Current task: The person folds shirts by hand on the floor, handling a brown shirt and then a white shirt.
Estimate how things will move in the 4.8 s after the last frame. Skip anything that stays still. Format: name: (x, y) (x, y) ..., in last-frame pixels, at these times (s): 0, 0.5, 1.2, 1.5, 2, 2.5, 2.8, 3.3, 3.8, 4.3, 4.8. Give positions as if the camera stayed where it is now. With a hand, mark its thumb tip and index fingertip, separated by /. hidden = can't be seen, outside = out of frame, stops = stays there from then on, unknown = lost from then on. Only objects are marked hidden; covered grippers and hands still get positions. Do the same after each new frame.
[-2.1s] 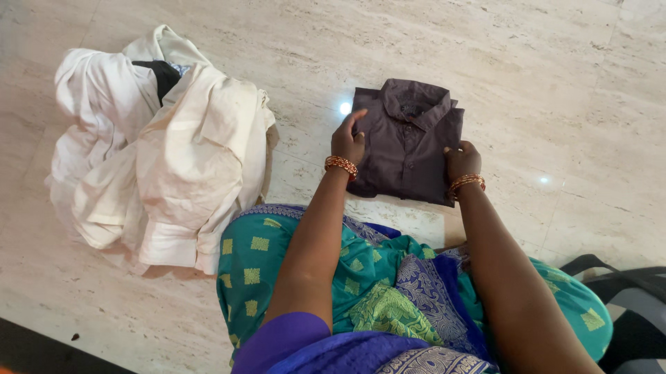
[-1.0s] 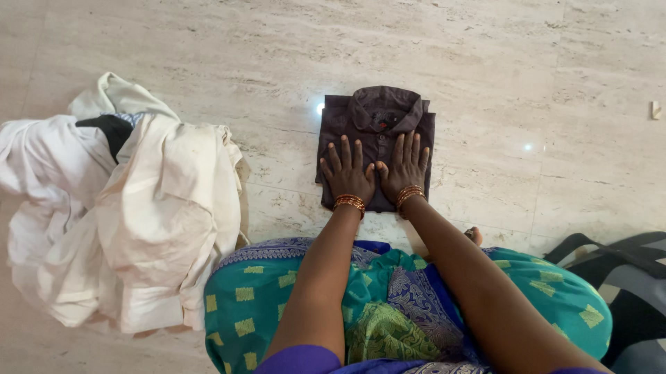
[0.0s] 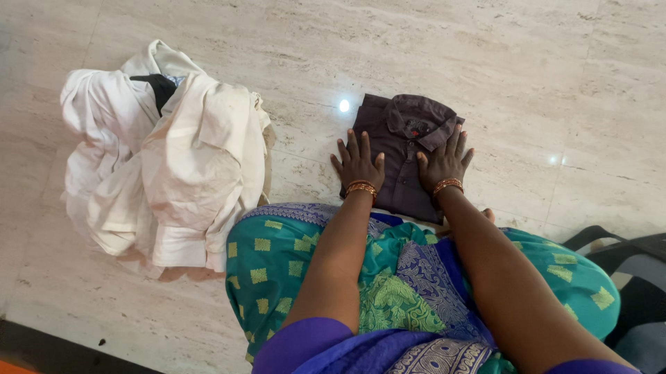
dark brown shirt: (404, 158) (410, 160) (423, 132) (414, 142) (414, 148) (409, 159) (413, 155) (409, 150) (402, 141) stops
left hand: (381, 155)/(363, 132) (370, 133)/(353, 116) (378, 99)/(370, 97) (372, 111)/(364, 108) (375, 118)/(367, 118) (370, 118)/(360, 123) (375, 113)/(369, 117) (363, 113)/(341, 108) (396, 130)/(373, 105) stops
right hand: (420, 154)/(445, 145) (461, 146)/(481, 143) (474, 115)/(478, 108) (457, 130)/(465, 133) (459, 132)/(468, 132) (452, 139)/(456, 136) (459, 135)/(459, 133) (452, 129)/(464, 127) (409, 135)/(435, 113) (430, 112)/(460, 103) (391, 178)/(418, 146)

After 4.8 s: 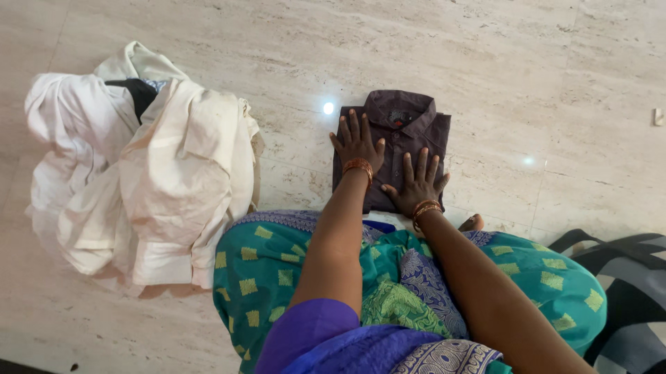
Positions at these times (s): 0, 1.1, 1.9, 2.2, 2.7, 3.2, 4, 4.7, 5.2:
dark brown shirt: (394, 150) (401, 147) (526, 223) outside (565, 302) (568, 296) (568, 295) hidden hidden
left hand: (382, 139)/(363, 113) (373, 161)/(344, 147) (524, 246)/(527, 225) outside (556, 314)/(556, 306) (528, 286)/(538, 276) outside/(531, 370) (479, 233)/(484, 195) (384, 196)/(383, 176)
right hand: (382, 186)/(408, 155) (423, 162)/(463, 151) (499, 252)/(521, 233) outside (549, 323)/(554, 310) (604, 322)/(640, 330) (541, 302)/(561, 294) (516, 232)/(537, 202) (421, 215)/(425, 195)

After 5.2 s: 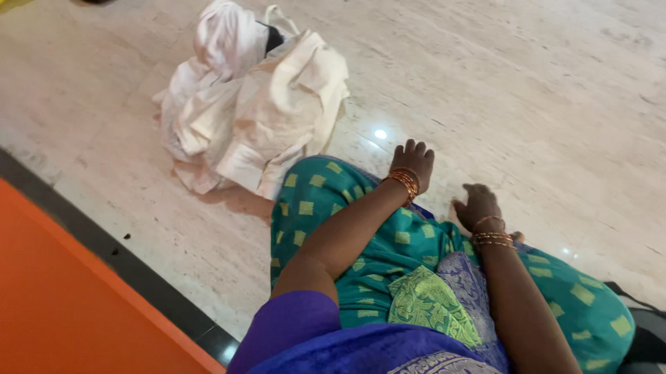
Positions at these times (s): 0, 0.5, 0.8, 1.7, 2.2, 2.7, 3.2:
cream white shirt: (286, 109) (286, 109) (306, 95) (494, 146) (475, 144) (476, 142) (499, 174)
left hand: (422, 172)/(425, 155) (319, 93)/(282, 52) (341, 61)/(323, 56) (411, 96)/(385, 59) (403, 175)/(372, 175) (487, 210)/(514, 180) (503, 355)/(538, 354)
right hand: (450, 208)/(458, 191) (441, 189)/(447, 180) (442, 191)/(444, 183) (489, 183)/(496, 176) (448, 197)/(447, 182) (498, 189)/(494, 183) (470, 210)/(470, 197)

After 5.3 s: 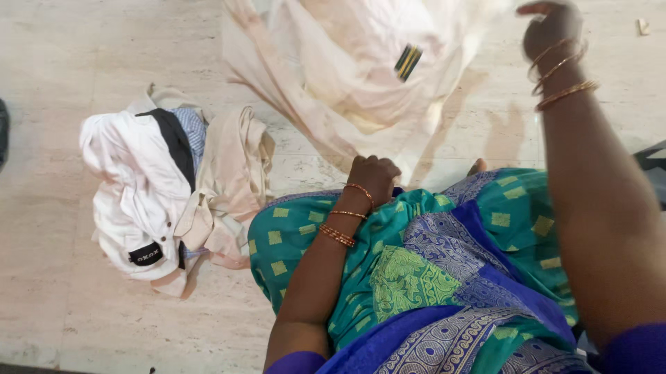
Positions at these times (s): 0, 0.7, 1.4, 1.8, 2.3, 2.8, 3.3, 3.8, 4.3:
cream white shirt: (359, 68) (332, 56) (318, 70) (324, 63) (321, 60) (323, 70) (318, 49) (340, 44) (340, 60)
left hand: (393, 185)/(398, 175) (387, 203)/(385, 172) (393, 176)/(385, 188) (394, 183)/(388, 171) (397, 183)/(389, 178) (397, 177)/(381, 184) (373, 169)/(366, 165) (370, 158)/(374, 153) (352, 171)/(356, 167)

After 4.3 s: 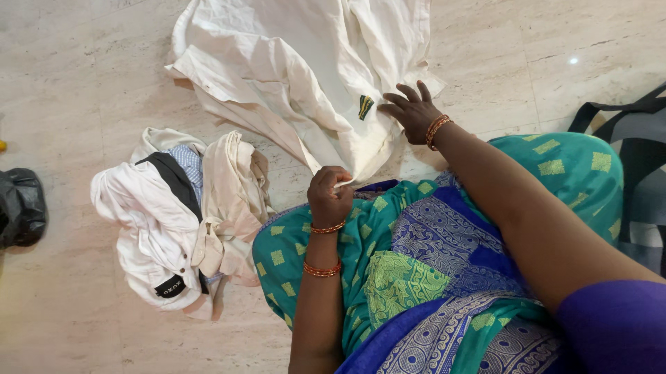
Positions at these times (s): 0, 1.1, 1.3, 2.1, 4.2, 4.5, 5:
cream white shirt: (307, 73) (314, 68) (322, 74) (284, 117) (333, 98) (345, 115) (351, 104)
left hand: (344, 186)/(346, 181) (333, 180)/(338, 168) (356, 193)/(364, 184) (368, 177)/(372, 174) outside (296, 24)/(260, 0) (334, 157)/(309, 164)
right hand: (405, 129)/(382, 109) (446, 71)/(432, 72) (447, 90)/(440, 85) (389, 172)/(385, 172) (529, 88)/(512, 78) (427, 115)/(430, 104) (362, 153)/(361, 119)

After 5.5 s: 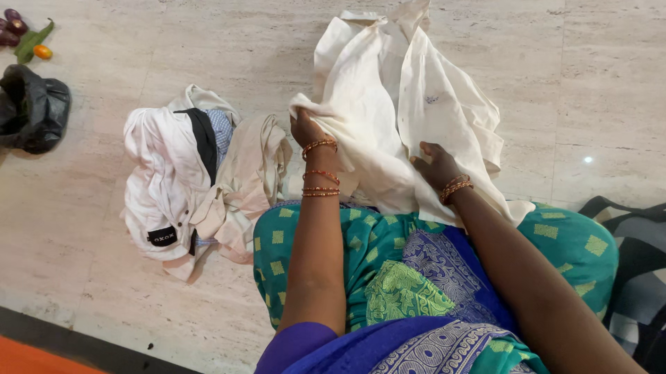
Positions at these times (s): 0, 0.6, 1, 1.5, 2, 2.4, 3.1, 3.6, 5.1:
cream white shirt: (401, 130) (401, 131) (403, 126) (387, 139) (389, 136) (384, 150) (384, 159) (383, 156) (386, 134)
left hand: (302, 109)/(306, 104) (411, 187)/(411, 168) (390, 173)/(397, 143) (357, 183)/(352, 176) (378, 139)/(379, 121) (363, 157)/(361, 160) (376, 139)/(373, 139) (377, 134)/(372, 137) (393, 115)/(390, 122)
right hand: (410, 161)/(422, 144) (432, 154)/(432, 150) (427, 174)/(425, 140) (421, 212)/(425, 210) (403, 143)/(403, 117) (403, 182)/(413, 182) (411, 133)/(410, 153) (419, 120)/(418, 125) (408, 107)/(411, 103)

